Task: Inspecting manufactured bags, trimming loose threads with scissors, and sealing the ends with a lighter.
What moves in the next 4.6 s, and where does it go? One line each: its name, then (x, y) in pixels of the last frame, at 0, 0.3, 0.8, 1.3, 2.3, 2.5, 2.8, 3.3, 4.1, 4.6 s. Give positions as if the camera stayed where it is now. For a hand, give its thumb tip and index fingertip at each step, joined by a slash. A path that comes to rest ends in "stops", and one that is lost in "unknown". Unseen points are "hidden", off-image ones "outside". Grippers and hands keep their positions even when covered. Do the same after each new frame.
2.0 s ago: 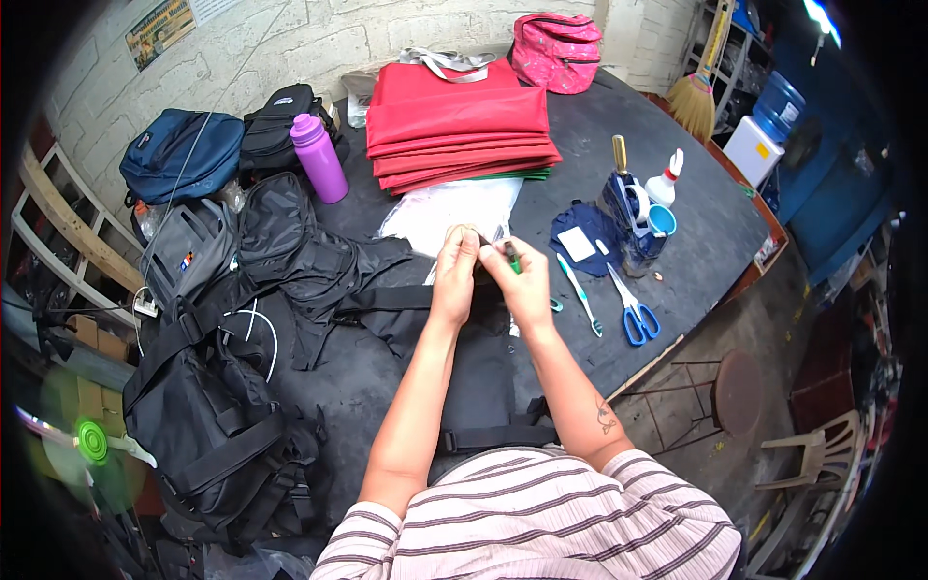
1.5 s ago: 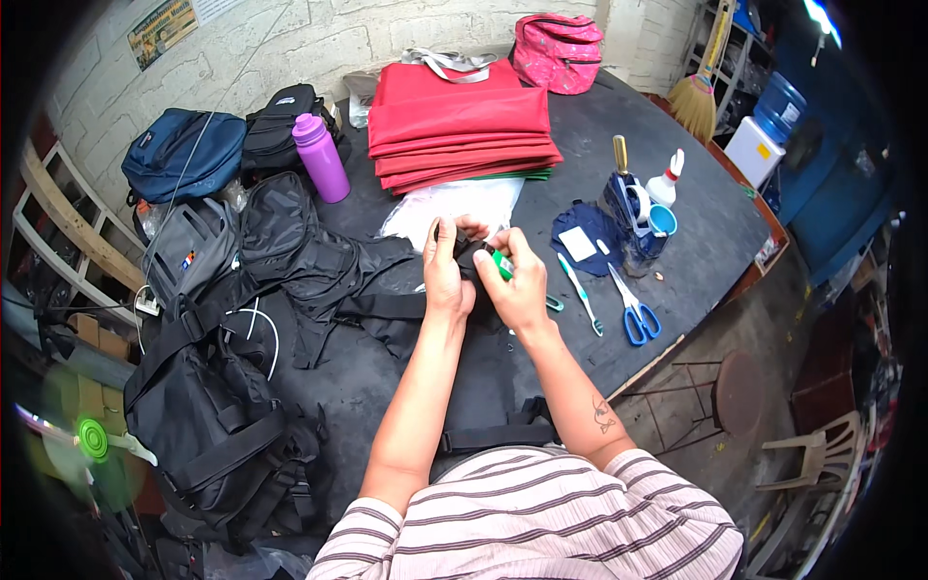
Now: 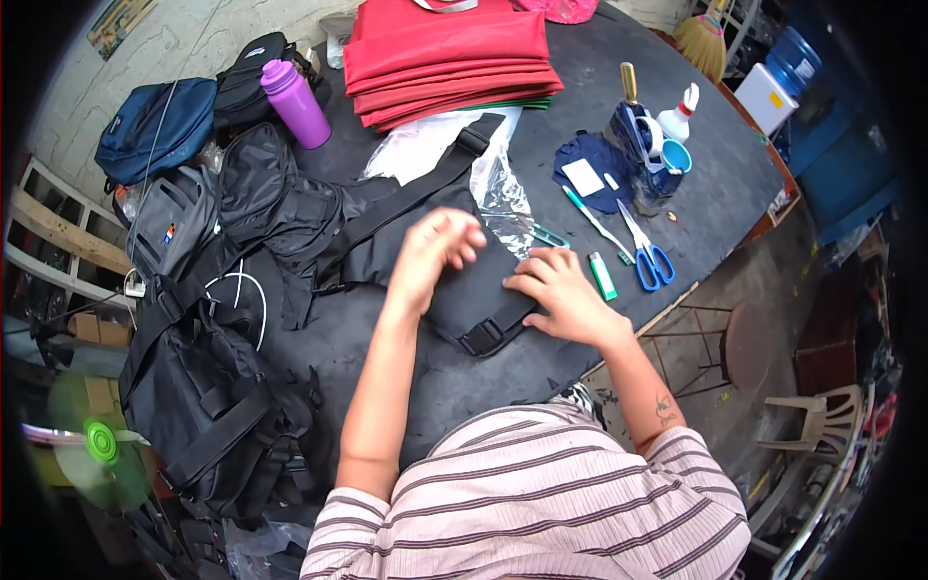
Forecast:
black bag with buckled straps: (442, 261) (428, 246) (436, 250) (432, 251) (115, 393) (173, 420) (165, 385) stops
black pouch bag with side flaps: (278, 200) (278, 200) (278, 200) (278, 200) (278, 200) (278, 200) (278, 200) (278, 200) (278, 189) (362, 191)
left hand: (458, 220)/(472, 226) (488, 317)/(493, 302) (402, 364)/(409, 362) (380, 308)/(384, 299) (131, 463)/(80, 476) (154, 465)/(127, 461) (137, 428)/(111, 416) (194, 358)/(171, 332) (236, 208)/(246, 214) (301, 244)/(333, 217)
right hand: (534, 315)/(520, 280) (532, 273)/(522, 251) (536, 248)/(551, 239) (524, 264)/(531, 250) (497, 307)/(505, 274) (496, 306)/(504, 281) (480, 312)/(482, 296) (496, 300)/(500, 296) (498, 292)/(503, 291) (509, 286)/(515, 285)

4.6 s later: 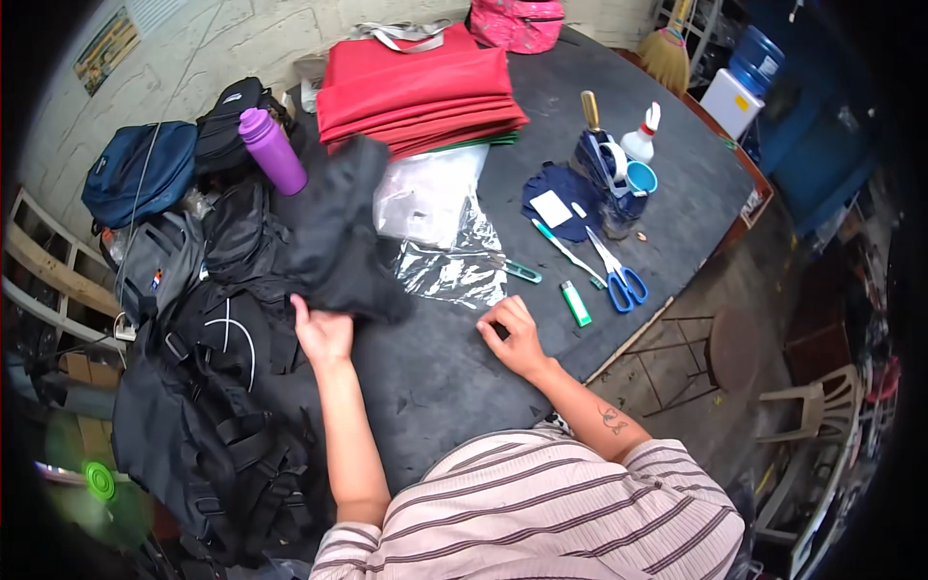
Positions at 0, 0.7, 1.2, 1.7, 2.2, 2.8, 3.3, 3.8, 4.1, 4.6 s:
black pouch bag with side flaps: (341, 239) (407, 250) (397, 240) (380, 236) stops
blue-handled scissors: (613, 267) (613, 270) (554, 303) (489, 318) (487, 316) (482, 319) (483, 318) (480, 318) (476, 316) (475, 252)
left hand: (286, 294)/(315, 267) (436, 300)/(450, 293) (465, 292)/(438, 259) (432, 286)/(406, 248) (429, 287)/(405, 251) (427, 290)/(401, 252) (425, 290)/(401, 252) (423, 292)/(398, 253) (421, 294)/(396, 255) (425, 307)/(405, 274)
right hand: (486, 323)/(492, 322) (624, 300)/(636, 287) (553, 348)/(547, 317) (489, 346)/(480, 341) (483, 347)/(483, 340) (471, 342)/(481, 347) (474, 340)/(487, 351) (472, 340)/(482, 351) (470, 335)/(477, 350) (447, 290)/(456, 278)

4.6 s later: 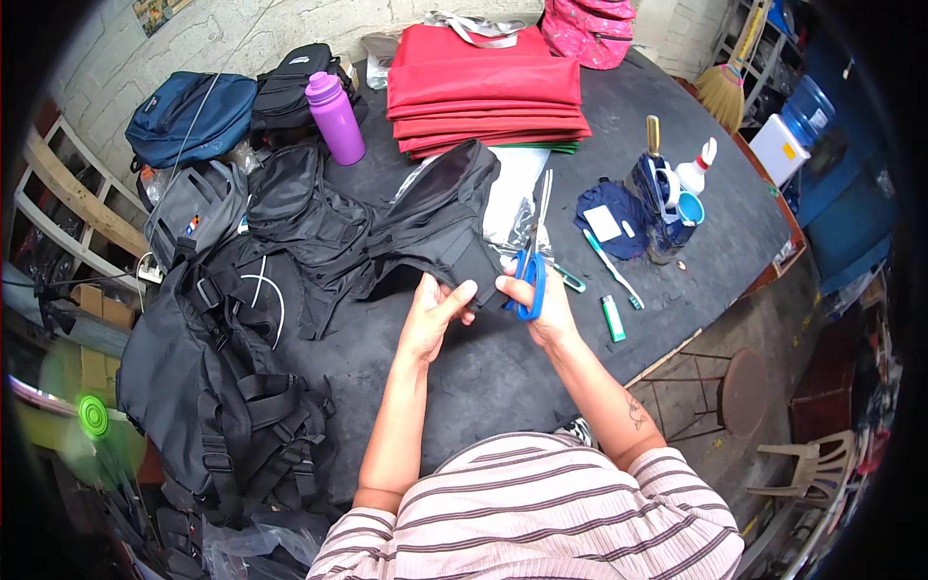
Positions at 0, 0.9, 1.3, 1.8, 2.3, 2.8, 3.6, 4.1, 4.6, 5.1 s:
blue-handled scissors: (534, 249) (524, 240) (525, 228) (539, 292) (532, 290) (534, 293) (547, 313) (561, 287) (520, 264) (531, 248)
left hand: (476, 294)/(459, 259) (463, 294)/(449, 253) (442, 262)/(451, 278) (454, 264)/(458, 279) (451, 262)/(456, 279) (450, 261)/(454, 276) (464, 281)/(466, 296) (457, 284)/(459, 299) (458, 310)/(443, 311) (457, 303)/(449, 286)
right hand: (501, 281)/(511, 271) (487, 272)/(501, 262) (491, 265)/(505, 254) (555, 330)/(574, 288) (551, 317)/(572, 286) (561, 311)/(575, 292) (566, 335)/(585, 320) (577, 310)/(555, 333) (480, 294)/(498, 279) (498, 283)/(513, 275)

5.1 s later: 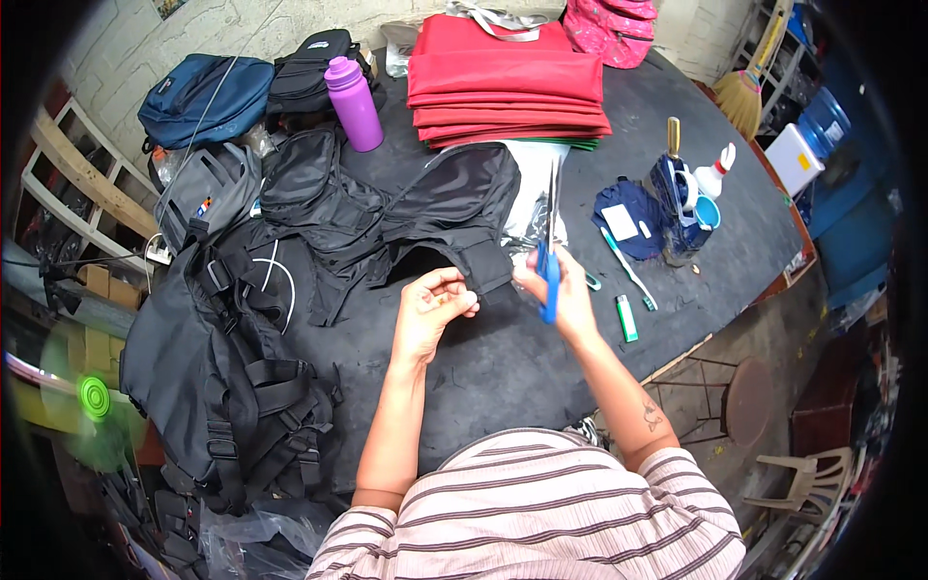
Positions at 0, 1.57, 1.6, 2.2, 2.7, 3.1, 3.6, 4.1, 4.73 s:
black pouch bag with side flaps: (451, 209) (449, 206) (449, 206) (466, 223) (476, 223) (472, 220) (488, 225) (481, 226) (433, 227)
blue-handled scissors: (550, 244) (542, 314) (542, 314) (585, 291) (583, 293) (583, 281) (612, 257) (596, 203) (560, 251)
left hand: (473, 295)/(466, 278) (481, 284)/(473, 265) (481, 285)/(473, 266) (479, 291)/(485, 290) (481, 289)/(484, 296) (519, 283)/(517, 262) (541, 339)/(547, 318) (440, 280)/(475, 280) (510, 270)/(497, 239)
right hand: (516, 277)/(531, 270) (543, 349)/(568, 346) (543, 349)/(569, 345) (593, 318)/(597, 329) (568, 309)/(585, 308) (555, 304)/(559, 300) (577, 274)/(579, 271) (565, 238)/(574, 237) (552, 260)/(544, 275)

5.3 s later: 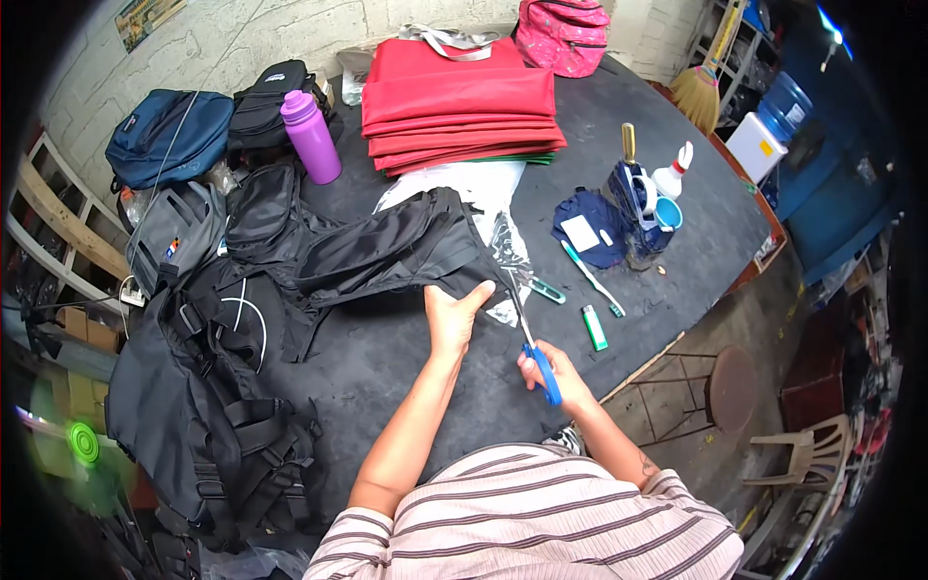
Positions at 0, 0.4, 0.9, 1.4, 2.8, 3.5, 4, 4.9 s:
black pouch bag with side flaps: (399, 251) (398, 254) (396, 252) (395, 252) (389, 242) (397, 238) (390, 248) (374, 248)
blue-handled scissors: (529, 341) (524, 330) (522, 330) (546, 308) (515, 335) (547, 338) (509, 259) (472, 287)
left hand: (493, 284)/(470, 264) (495, 285)/(478, 270) (493, 285)/(474, 261) (486, 284)/(465, 260) (443, 287)/(428, 258) (467, 264)/(445, 248) (451, 301)/(430, 287) (409, 312)/(411, 311)
right hand: (517, 362)/(523, 365) (513, 353)/(520, 359) (511, 352)/(518, 360) (524, 322)/(525, 333) (524, 352)/(530, 369) (575, 367)/(568, 371) (489, 288)/(495, 279) (468, 314)/(476, 327)

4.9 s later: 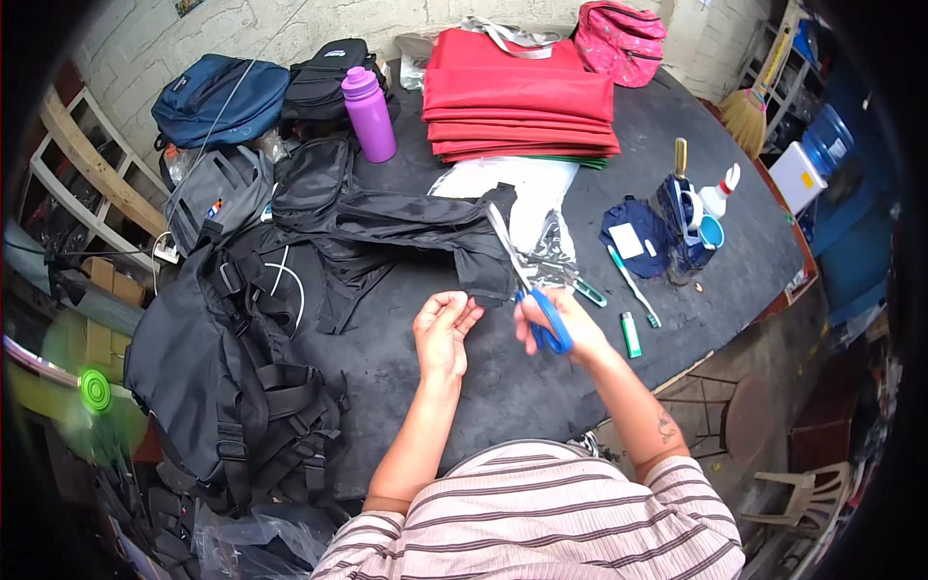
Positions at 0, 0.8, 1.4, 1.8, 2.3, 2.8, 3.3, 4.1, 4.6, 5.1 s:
black pouch bag with side flaps: (428, 229) (428, 230) (425, 229) (419, 239) (417, 256) (455, 252) (490, 261) (478, 280) (470, 282) (486, 284)
blue-handled scissors: (523, 278) (521, 343) (505, 333) (525, 328) (669, 305) (676, 308) stops
small teal thread snips: (587, 290) (587, 290) (587, 290) (587, 290) (587, 290) (587, 290) (587, 290) (553, 286) (554, 288) (552, 295)
left hand: (456, 296)/(458, 295) (463, 294)/(463, 297) (458, 299)/(459, 303) (448, 298)/(454, 315) (391, 290)/(384, 289) (424, 238)/(419, 234) (482, 244)/(463, 216) (480, 229)/(480, 228) (421, 273)/(433, 231) (497, 277)/(502, 278)
right hand: (518, 303)/(523, 318) (519, 361)/(532, 378) (507, 348)/(520, 366) (530, 352)/(539, 363) (650, 331)/(673, 329) (677, 323)/(693, 323) (613, 292)/(614, 286) (527, 306)/(525, 296) (506, 312)/(527, 303) (509, 325)/(529, 312)

